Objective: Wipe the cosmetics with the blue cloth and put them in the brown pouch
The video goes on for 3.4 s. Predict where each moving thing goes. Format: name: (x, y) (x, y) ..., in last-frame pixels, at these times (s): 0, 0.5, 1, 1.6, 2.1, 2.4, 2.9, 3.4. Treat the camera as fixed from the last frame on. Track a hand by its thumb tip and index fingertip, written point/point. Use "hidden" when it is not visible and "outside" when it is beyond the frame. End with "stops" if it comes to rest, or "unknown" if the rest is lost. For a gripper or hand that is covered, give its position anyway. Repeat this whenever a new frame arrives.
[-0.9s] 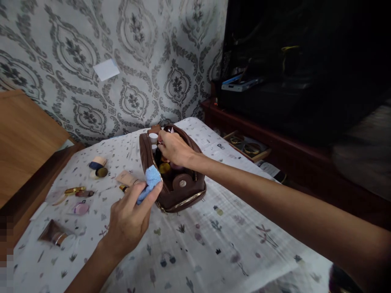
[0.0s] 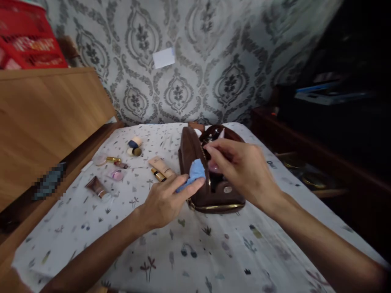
blue cloth: (194, 173) (147, 164) (108, 160) (130, 166) (129, 169) hidden hidden hidden
dark pink lip gloss tube: (121, 165) (121, 165) (121, 165) (135, 166) (132, 168) (134, 176) (128, 178) (128, 178)
left hand: (183, 189)/(202, 179) (138, 173)/(148, 166) (121, 162)/(117, 163) (133, 169)/(130, 170) (137, 169)/(136, 167) (140, 168)/(137, 170) (96, 164)/(97, 165) (102, 175)/(101, 178)
right hand: (207, 148)/(202, 153) (163, 203)/(168, 216) (151, 196)/(157, 207) (153, 201)/(159, 210) (153, 199)/(159, 210) stops

